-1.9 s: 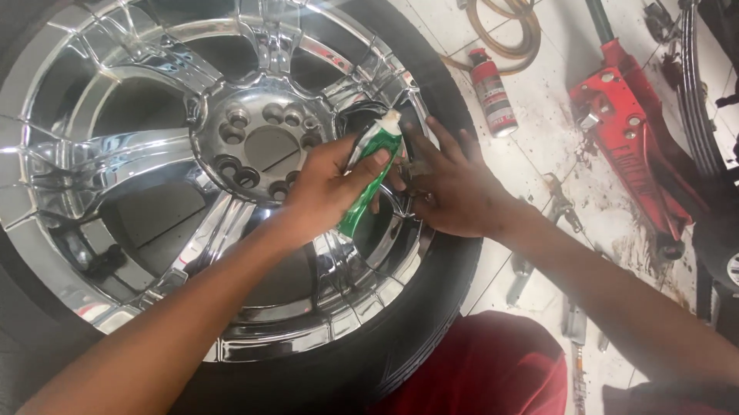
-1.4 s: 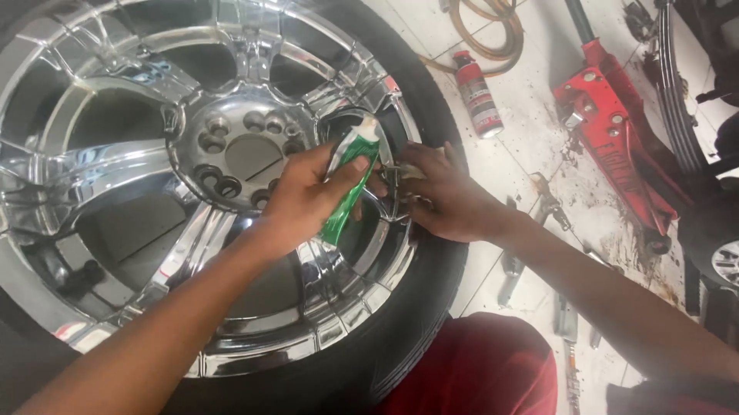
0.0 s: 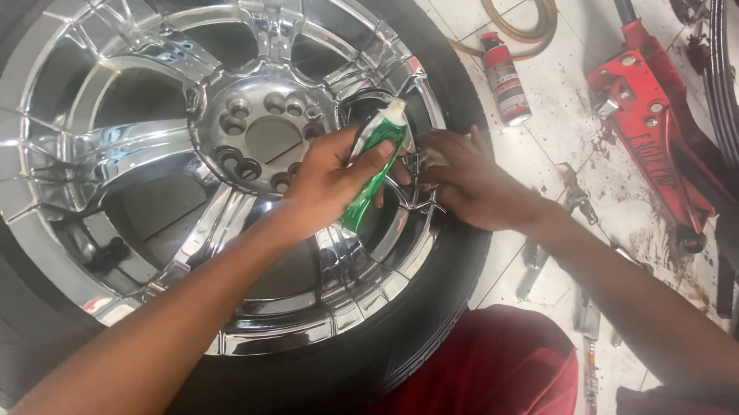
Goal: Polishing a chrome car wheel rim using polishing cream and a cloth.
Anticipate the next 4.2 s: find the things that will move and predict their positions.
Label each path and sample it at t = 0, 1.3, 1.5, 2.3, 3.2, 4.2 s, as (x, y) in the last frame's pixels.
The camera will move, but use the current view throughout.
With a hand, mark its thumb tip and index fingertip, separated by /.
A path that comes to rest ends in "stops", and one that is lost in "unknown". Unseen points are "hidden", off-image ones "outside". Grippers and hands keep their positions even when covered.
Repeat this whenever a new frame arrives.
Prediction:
green polishing cream tube: (375, 161) (378, 162) (378, 163) (369, 158) (365, 147) (371, 153)
small soiled polishing cloth: (431, 168) hidden hidden (408, 164) hidden hidden
right hand: (436, 194)/(423, 185) (419, 202)/(417, 170) (416, 181)/(410, 146) (419, 169)/(413, 161) (409, 163)/(408, 134) (395, 156)/(395, 124)

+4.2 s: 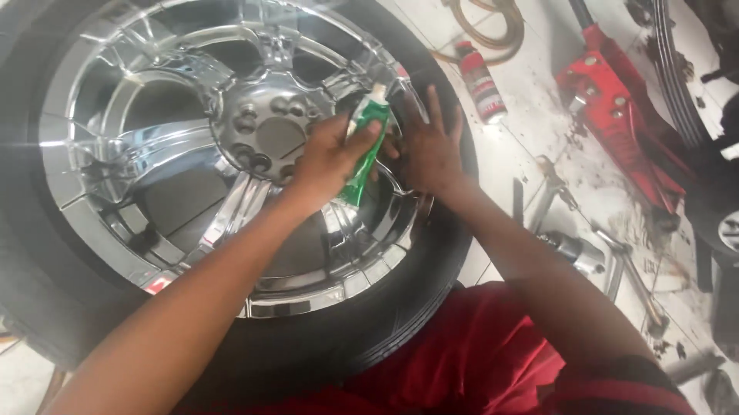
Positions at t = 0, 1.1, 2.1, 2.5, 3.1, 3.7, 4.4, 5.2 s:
green polishing cream tube: (365, 141) (364, 141) (358, 133) (357, 137) (355, 134) (356, 134) (354, 143) (378, 199)
small soiled polishing cloth: hidden hidden (401, 154) (404, 167) hidden hidden (452, 155) (435, 183)
left hand: (374, 123)/(382, 131) (370, 123)/(378, 128) (366, 116)/(383, 127) (367, 118)/(380, 130) (365, 120)/(380, 129) (365, 120)/(379, 129) (367, 128)/(379, 133) (400, 189)/(407, 193)
right hand: (389, 149)/(388, 121) (402, 164)/(393, 140) (407, 156)/(400, 143) (410, 171)/(398, 151) (407, 172)/(398, 145) (404, 176)/(399, 155) (440, 144)/(442, 123) (411, 179)/(416, 148)

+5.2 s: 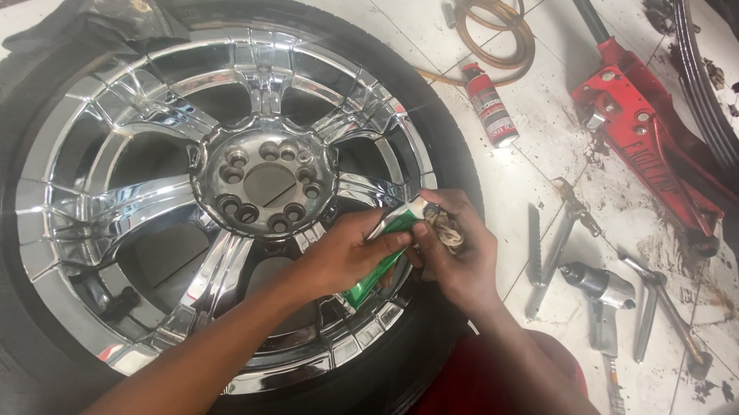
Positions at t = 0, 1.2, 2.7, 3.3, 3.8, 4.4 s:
green polishing cream tube: (385, 248) outside (51, 386) (256, 301) (350, 296) (344, 281)
small soiled polishing cloth: (445, 231) (357, 154) (386, 201) (404, 260) (406, 310) (402, 305)
chrome car wheel with tire: (268, 186) (268, 186) (285, 199) (276, 190) stops
left hand: (407, 238)/(415, 239) outside (4, 349)/(34, 360) (263, 286)/(257, 244) (338, 309)/(344, 284) (333, 300)/(335, 275)
right hand: (419, 227)/(422, 195) (359, 156)/(345, 113) (387, 196)/(395, 161) (413, 234)/(403, 200) (367, 301)/(380, 257) (365, 290)/(375, 257)

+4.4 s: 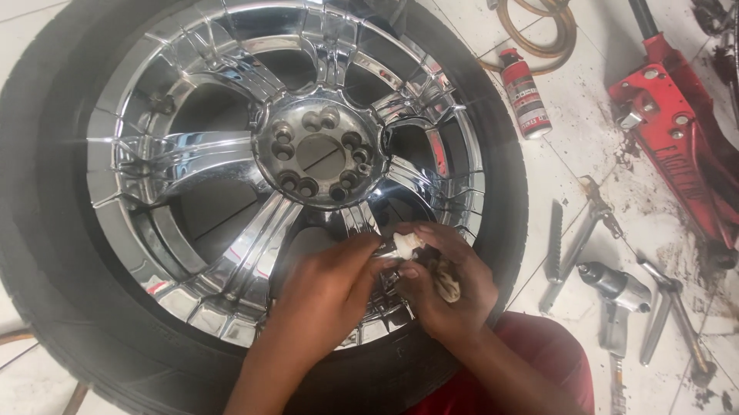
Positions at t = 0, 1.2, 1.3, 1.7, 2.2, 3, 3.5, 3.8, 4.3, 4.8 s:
green polishing cream tube: (388, 251) (375, 226) (376, 222) (376, 229) (375, 226) (444, 213) (430, 145) (422, 133) stops
small soiled polishing cloth: (443, 280) hidden hidden hidden (450, 107) (458, 121) (459, 137) (459, 146) (462, 148) (459, 137)
left hand: (374, 268)/(380, 244) (374, 240)/(361, 220) (376, 240)/(361, 221) (376, 241)/(362, 224) (375, 233)/(368, 225) (430, 257)/(413, 196) (425, 117)/(417, 96) (413, 108)/(399, 98) (413, 112)/(405, 92) (416, 117)/(409, 95)
right hand: (406, 262)/(422, 232) (498, 167)/(466, 161) (500, 165)/(466, 159) (509, 163)/(483, 162) (448, 152)/(442, 118) (457, 163)/(458, 154) (458, 144)/(462, 127) (451, 153)/(450, 133) (456, 169)/(452, 147) (450, 142)/(457, 120)

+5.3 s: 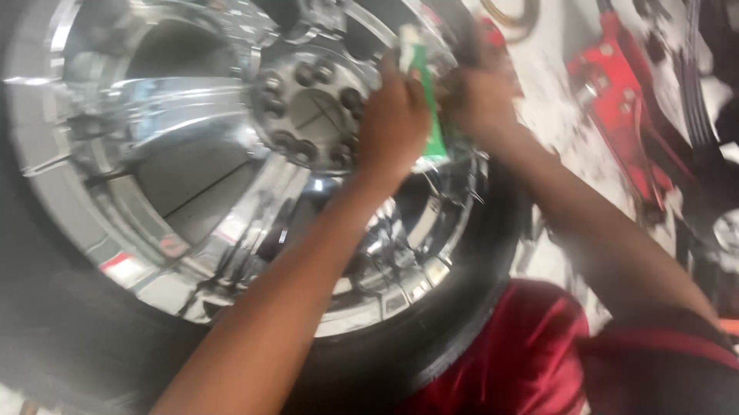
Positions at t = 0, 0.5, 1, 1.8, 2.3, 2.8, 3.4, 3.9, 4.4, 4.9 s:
green polishing cream tube: (424, 98) (416, 98) (421, 97) (406, 108) (412, 107) (408, 102) (414, 109) (409, 112) (407, 105) (415, 108)
small soiled polishing cloth: (450, 92) (459, 120) (446, 78) (431, 99) (441, 107) (439, 78) (440, 109) (433, 86) (442, 98) (472, 156)
left hand: (418, 79)/(398, 53) (402, 66)/(385, 52) (407, 72)/(399, 62) (395, 70)/(391, 70) (401, 75)/(392, 68) (396, 72)/(395, 67) (401, 72)/(395, 72) (405, 78)/(401, 77) (400, 71)/(401, 65) (407, 75)/(407, 78)
right hand: (447, 109)/(446, 85) (459, 138)/(461, 111) (450, 97)/(503, 45) (436, 117)/(473, 41) (449, 104)/(497, 31) (430, 104)/(493, 16) (438, 120)/(484, 39) (429, 104)/(478, 29) (448, 108)/(492, 39) (488, 189)/(494, 154)

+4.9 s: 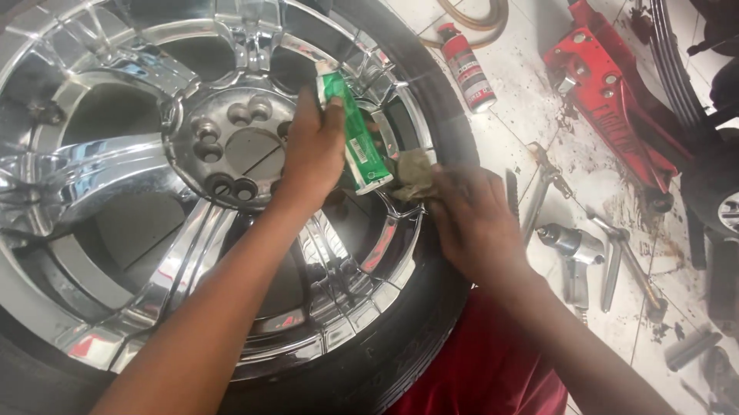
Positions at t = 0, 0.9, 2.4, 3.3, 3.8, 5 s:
green polishing cream tube: (352, 130) (354, 135) (342, 144) (358, 138) (357, 140) (352, 118)
small soiled polishing cloth: (415, 174) (402, 123) (410, 210) (392, 287) (267, 344) (304, 349)
left hand: (338, 99)/(341, 102) (327, 101)/(310, 87) (327, 103)/(324, 99) (324, 98)/(329, 111) (331, 91)/(349, 100) (344, 100)/(324, 39)
right hand: (435, 206)/(435, 170) (422, 130)/(415, 121) (406, 217)/(422, 216) (400, 252)/(399, 243) (286, 388)/(283, 363) (353, 366)/(317, 355)

